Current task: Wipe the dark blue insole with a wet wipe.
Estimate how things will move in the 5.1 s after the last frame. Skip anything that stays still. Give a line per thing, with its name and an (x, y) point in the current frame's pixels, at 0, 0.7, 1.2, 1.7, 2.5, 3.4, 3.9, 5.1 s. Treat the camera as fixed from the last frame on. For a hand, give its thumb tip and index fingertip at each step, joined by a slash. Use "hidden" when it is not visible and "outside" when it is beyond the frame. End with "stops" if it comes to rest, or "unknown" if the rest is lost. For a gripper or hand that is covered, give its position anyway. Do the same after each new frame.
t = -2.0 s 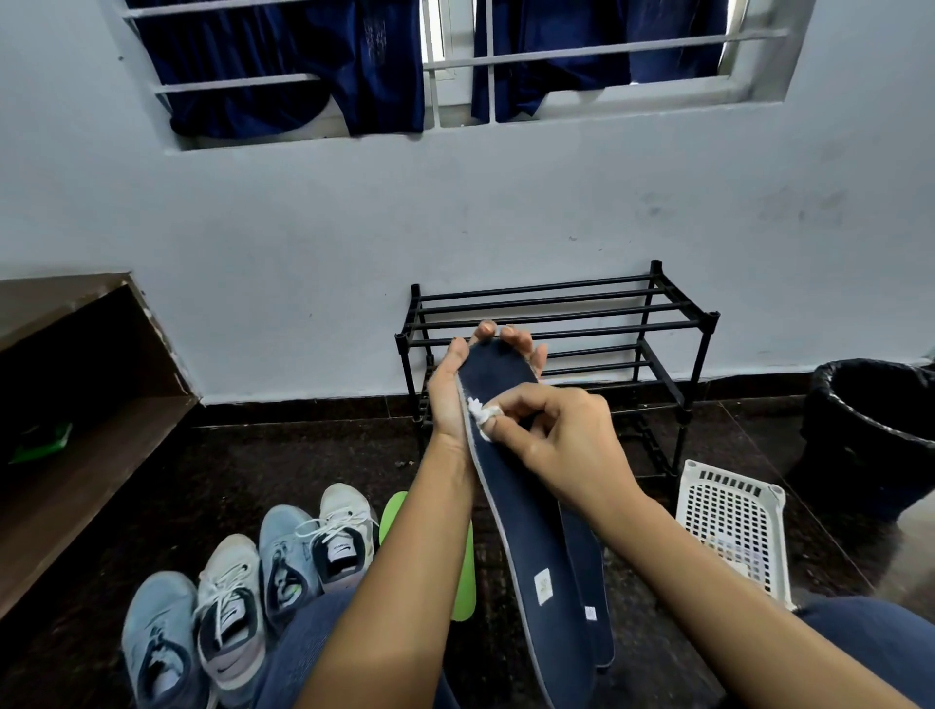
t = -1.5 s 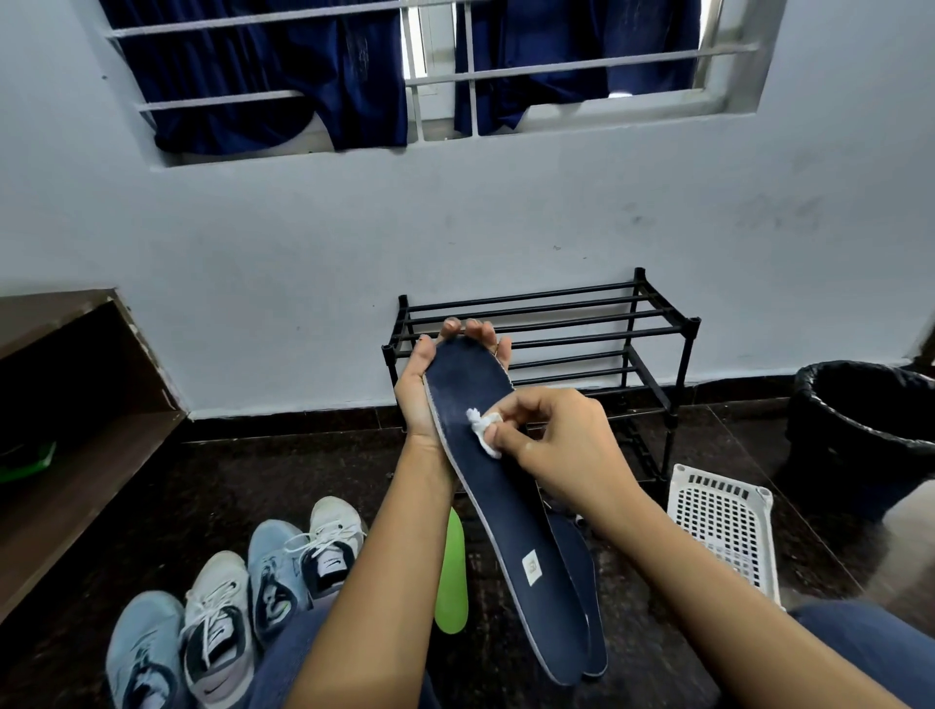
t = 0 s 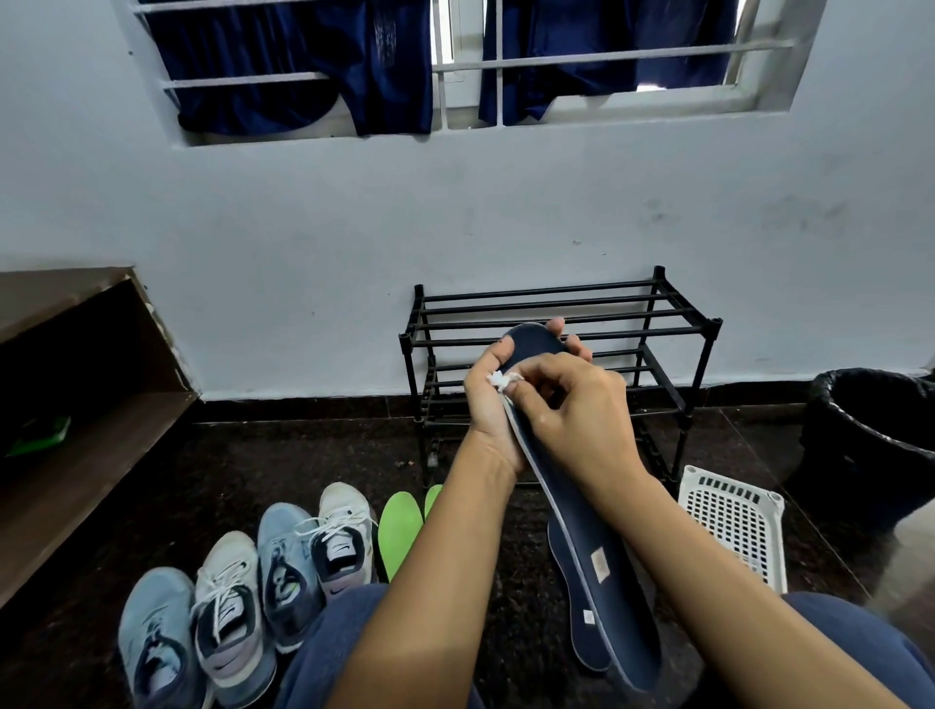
dark blue insole: (576, 509) (572, 498) (527, 490) (532, 492) (523, 499) (554, 517) (493, 474) (539, 518)
crumpled white wet wipe: (504, 382) (522, 402) (481, 423) (491, 410) (472, 417) (507, 366) (451, 463) (493, 403)
left hand: (519, 343)/(568, 339) (526, 340)/(563, 329) (487, 332)/(513, 314) (493, 322)/(521, 329) (480, 329)/(508, 329) (515, 332)/(543, 337) (455, 321)/(481, 322) (497, 330)/(523, 340)
right hand: (509, 384)/(507, 377) (529, 405)/(524, 400) (484, 425)/(481, 418) (492, 411)/(492, 409) (478, 419)/(475, 412) (512, 368)/(514, 369) (459, 462)/(453, 451) (505, 402)/(497, 390)

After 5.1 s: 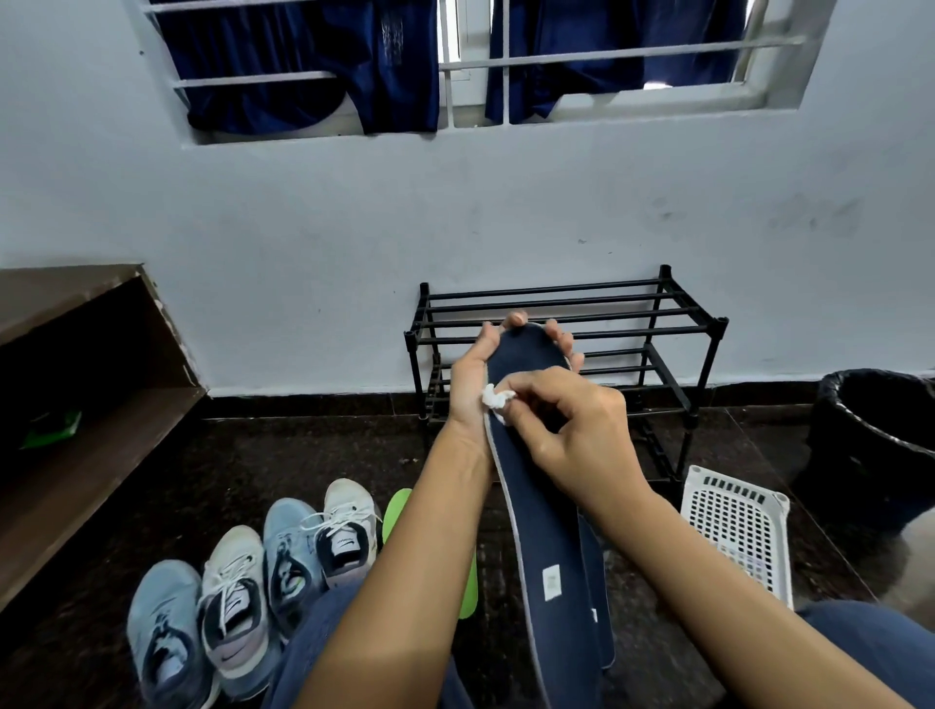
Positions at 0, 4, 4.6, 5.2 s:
dark blue insole: (542, 515) (535, 488) (512, 476) (541, 542)
crumpled white wet wipe: (497, 399) (567, 336) (532, 429) (553, 529)
left hand: (501, 328)/(527, 338) (482, 323)/(510, 321) (452, 357)/(473, 364) (478, 531)/(491, 540)
right hand: (509, 399)/(501, 386) (571, 339)/(570, 342) (530, 434)/(530, 444) (551, 529)/(556, 540)

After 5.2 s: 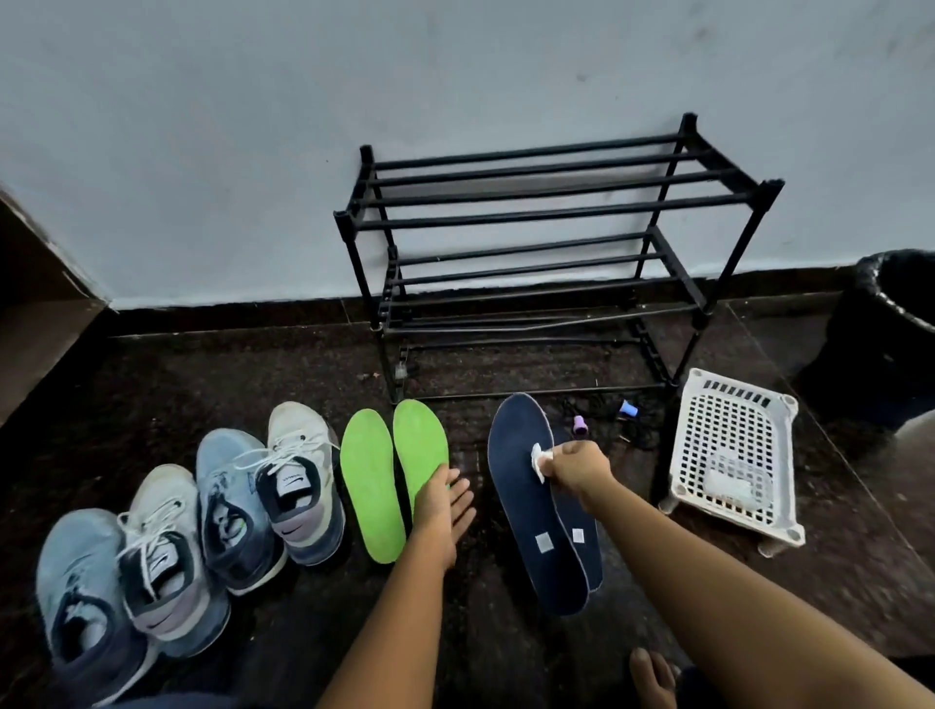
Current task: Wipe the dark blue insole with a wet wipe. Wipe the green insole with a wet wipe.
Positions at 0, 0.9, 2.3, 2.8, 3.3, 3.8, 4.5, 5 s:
dark blue insole: (533, 501) (504, 506) (503, 498) stops
crumpled white wet wipe: (541, 460) (531, 473) outside hidden hidden hidden hidden hidden
folded white wet wipe: hidden hidden hidden hidden (718, 480) (741, 457) (703, 430) (549, 386)
left hand: (449, 467)/(466, 474) (472, 502)/(491, 510) (803, 399)/(823, 417) (727, 447)/(739, 455) (713, 490)/(713, 475) (703, 482)/(709, 476) (612, 457)/(625, 461) (480, 444)/(487, 443)
right hand: (538, 459)/(545, 473) (532, 475)/(537, 480) outside (780, 436)/(769, 436) (736, 481)/(735, 479) (747, 462)/(748, 455) (714, 435)/(707, 426) (541, 392)/(535, 393)

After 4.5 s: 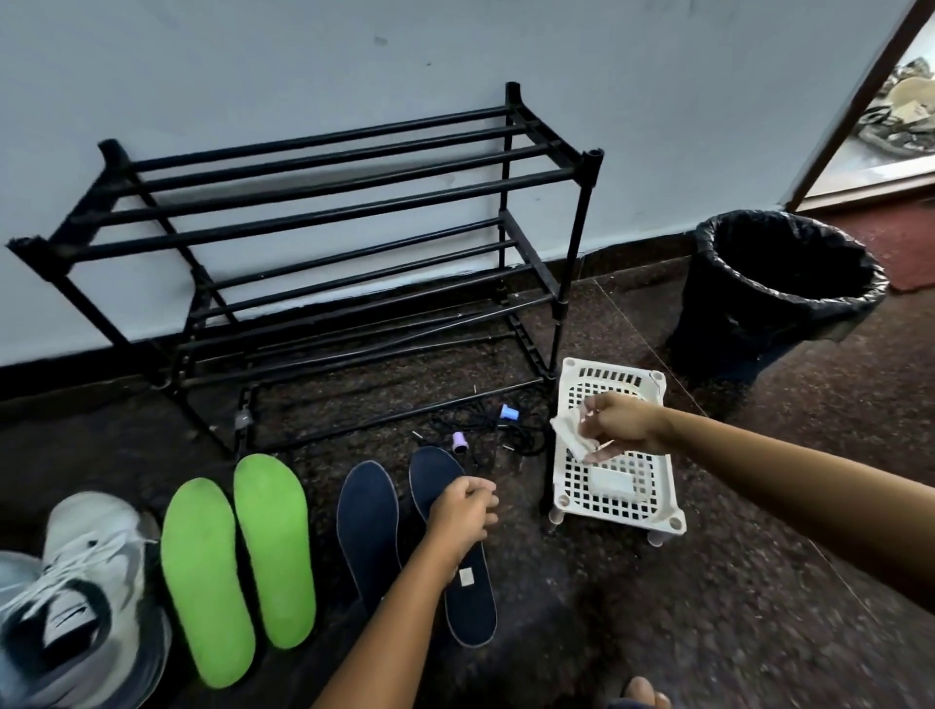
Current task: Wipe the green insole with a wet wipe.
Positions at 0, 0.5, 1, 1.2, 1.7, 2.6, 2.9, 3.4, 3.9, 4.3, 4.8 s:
folded white wet wipe: (573, 434) (388, 424) (307, 594) (295, 614) (303, 588) outside hidden hidden outside outside outside
green insole: (279, 550) (279, 550) (279, 550) (274, 545) (279, 516) outside outside outside outside outside outside
left hand: (481, 487)/(495, 488) (317, 512)/(328, 506) (198, 600)/(213, 597) (199, 622)/(204, 620) (186, 588)/(210, 577) outside outside unknown
right hand: (585, 437)/(576, 429) (379, 434)/(372, 436) (286, 597)/(328, 582) (294, 600)/(308, 605) (298, 610)/(297, 600) outside unknown

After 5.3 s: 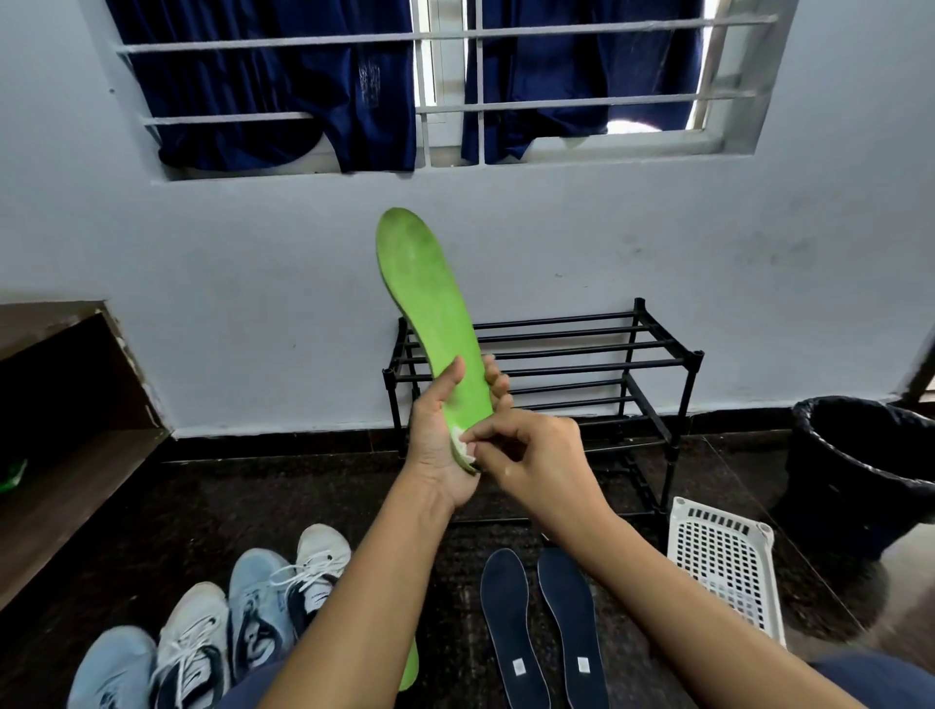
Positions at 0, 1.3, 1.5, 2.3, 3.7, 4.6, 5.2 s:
folded white wet wipe: (463, 446) (476, 434) (466, 439) (469, 431) (473, 442) (447, 469) (462, 477)
green insole: (441, 333) (446, 333) (451, 338) (473, 359) (466, 360) (424, 343) (446, 349)
left hand: (473, 361)/(501, 362) (473, 365)/(508, 370) (467, 351)/(507, 364) (489, 367)/(529, 383) (496, 376)/(518, 388) (447, 352)/(481, 359) (472, 361)/(502, 373)
right hand: (475, 448)/(460, 438) (487, 438)/(475, 428) (477, 446)/(467, 436) (480, 436)/(472, 422) (485, 450)/(473, 438) (456, 471)/(445, 465) (468, 477)/(458, 472)

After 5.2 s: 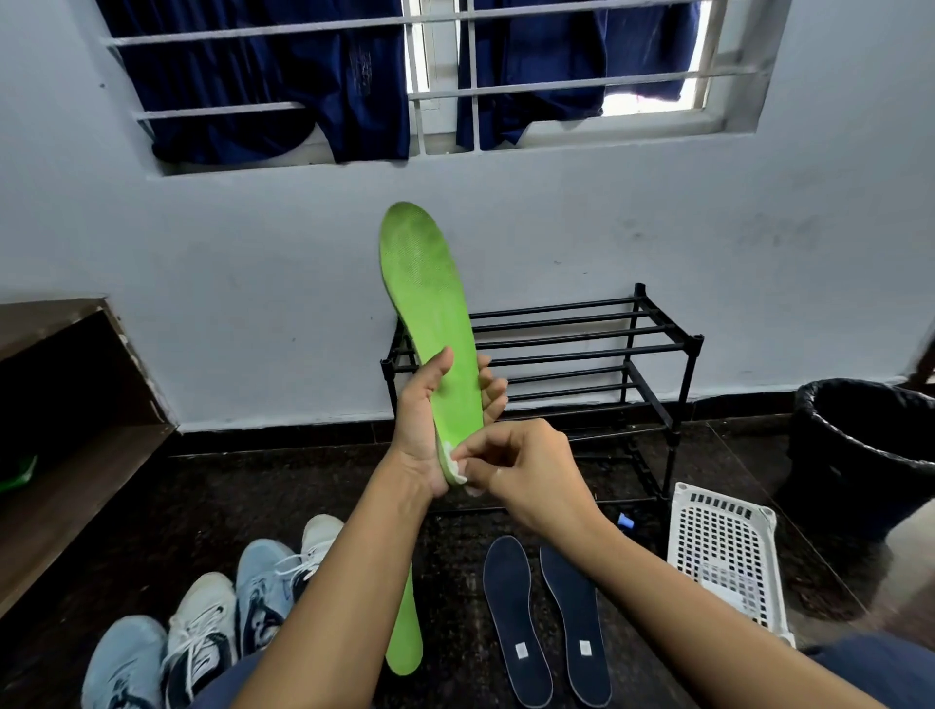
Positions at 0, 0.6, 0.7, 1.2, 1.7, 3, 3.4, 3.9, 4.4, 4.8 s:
folded white wet wipe: (454, 463) (452, 462) (454, 466) (444, 459) (465, 437) (441, 464) (441, 454) (440, 446) (437, 454) (461, 433)
green insole: (437, 336) (432, 335) (431, 336) (421, 334) (443, 346) (401, 340) (413, 346) (419, 345) (427, 347) (457, 366)
left hand: (462, 347)/(494, 359) (450, 342)/(489, 355) (452, 348)/(491, 358) (439, 342)/(481, 353) (464, 354)/(501, 368) (419, 336)/(458, 351) (430, 338)/(487, 350) (435, 341)/(483, 354) (449, 335)/(494, 359) (472, 359)/(513, 382)
right hand: (461, 463)/(450, 459) (459, 464)/(449, 459) (461, 468)/(448, 463) (454, 458)/(441, 456) (475, 443)/(460, 435) (450, 467)/(436, 465) (454, 460)/(437, 454) (450, 456)/(435, 449) (450, 461)/(436, 455) (474, 439)/(463, 427)

